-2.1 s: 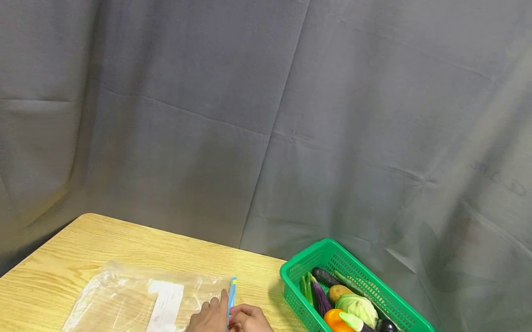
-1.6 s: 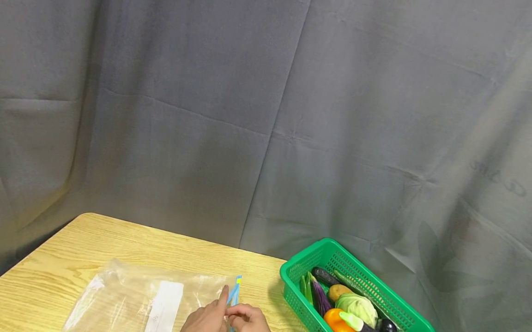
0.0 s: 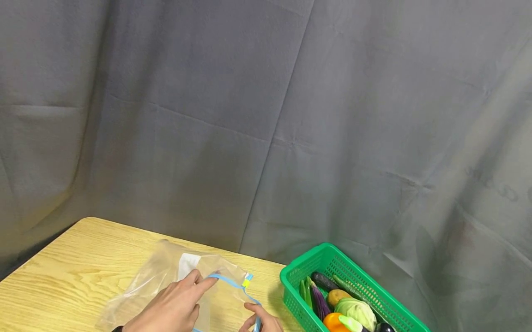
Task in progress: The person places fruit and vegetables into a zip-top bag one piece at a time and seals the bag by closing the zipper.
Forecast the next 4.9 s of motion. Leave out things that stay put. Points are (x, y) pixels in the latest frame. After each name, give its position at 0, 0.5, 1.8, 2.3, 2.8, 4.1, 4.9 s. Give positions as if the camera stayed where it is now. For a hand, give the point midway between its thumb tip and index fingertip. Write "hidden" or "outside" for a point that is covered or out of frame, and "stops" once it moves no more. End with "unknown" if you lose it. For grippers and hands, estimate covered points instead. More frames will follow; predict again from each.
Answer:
dark eggplant with light green stem: (362, 328) (362, 328) (362, 328) (366, 325) (371, 322) (258, 307) (229, 316)
left hand: (211, 288) (224, 283) (224, 282) (224, 282) (224, 282) (232, 278) (235, 271)
right hand: (244, 308) (255, 311) unknown

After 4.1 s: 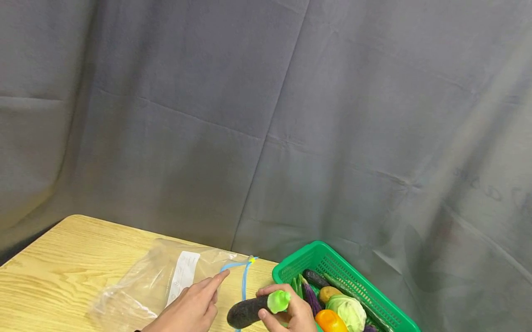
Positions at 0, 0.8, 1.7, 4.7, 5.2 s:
dark eggplant with light green stem: (256, 309) (225, 318) (156, 318) (143, 320) (143, 320)
left hand: (226, 278) (229, 271) (232, 264) (219, 264) (221, 264)
right hand: (262, 292) (227, 300) (227, 307) unknown

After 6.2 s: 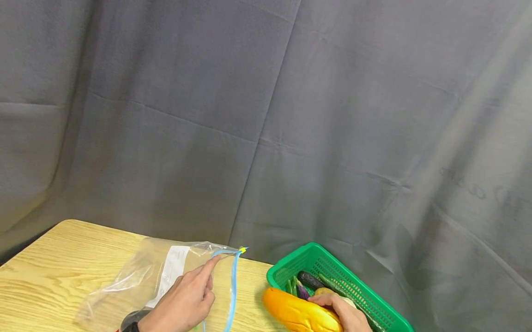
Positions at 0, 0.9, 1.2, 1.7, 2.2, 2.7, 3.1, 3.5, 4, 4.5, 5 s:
clear zip-top bag with blue zipper: (160, 284) (161, 284) (167, 286) (171, 287) (177, 289) (176, 289) (173, 290) (172, 290) (170, 289) stops
long golden bread roll: (303, 313) (229, 306) (220, 311) (187, 310) (153, 308) (150, 302) stops
left hand: (219, 267) (222, 265) (227, 266) (232, 267) (233, 267) (232, 269) (231, 272) (229, 278) stops
right hand: (307, 306) (238, 298) (224, 304) (219, 295) (218, 293) (235, 310) (277, 306) (299, 298) (313, 308) (306, 304) (310, 306)

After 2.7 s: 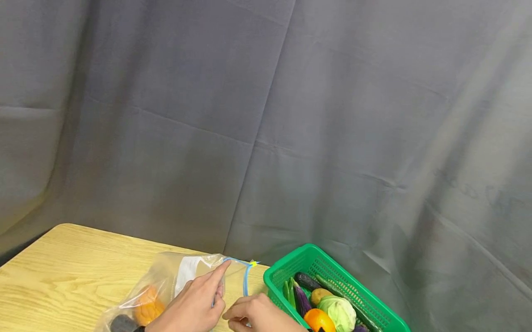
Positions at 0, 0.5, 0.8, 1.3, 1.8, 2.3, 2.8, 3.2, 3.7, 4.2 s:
round orange fruit: (320, 322) (320, 322) (320, 322) (316, 319) (315, 317) (316, 317) (320, 313) (316, 306) (292, 302) (254, 306)
left hand: (229, 270) (228, 273) (226, 279) (225, 280) (224, 278) stops
right hand: (232, 311) (274, 306) (296, 298) (310, 309) (303, 305) (307, 307) (313, 293) (312, 289) (289, 284) (253, 289)

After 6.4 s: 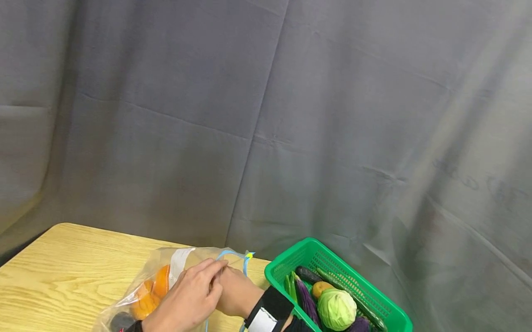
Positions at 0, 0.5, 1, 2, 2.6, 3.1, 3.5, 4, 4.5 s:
pale green cabbage: (337, 309) (337, 309) (336, 309) (335, 309) (332, 307) (333, 305) (336, 299) (337, 294) (322, 295)
right hand: (214, 278) (229, 290) (289, 282) (327, 293) (323, 298) (324, 296) (328, 289) (328, 284) (313, 286)

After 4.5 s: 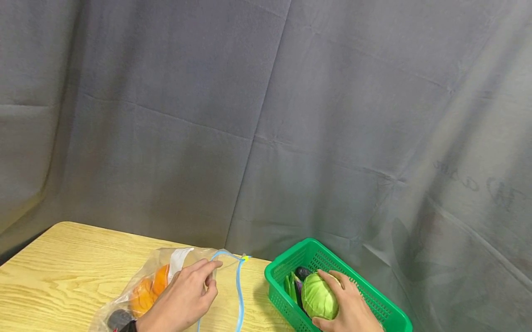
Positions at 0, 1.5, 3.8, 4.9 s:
clear zip-top bag with blue zipper: (166, 289) (164, 289) (179, 296) (178, 298)
pale green cabbage: (321, 296) (231, 306) hidden (201, 312)
left hand: (222, 267) (220, 261) (239, 262) (227, 262)
right hand: (313, 287) (230, 299) (223, 296) (329, 295)

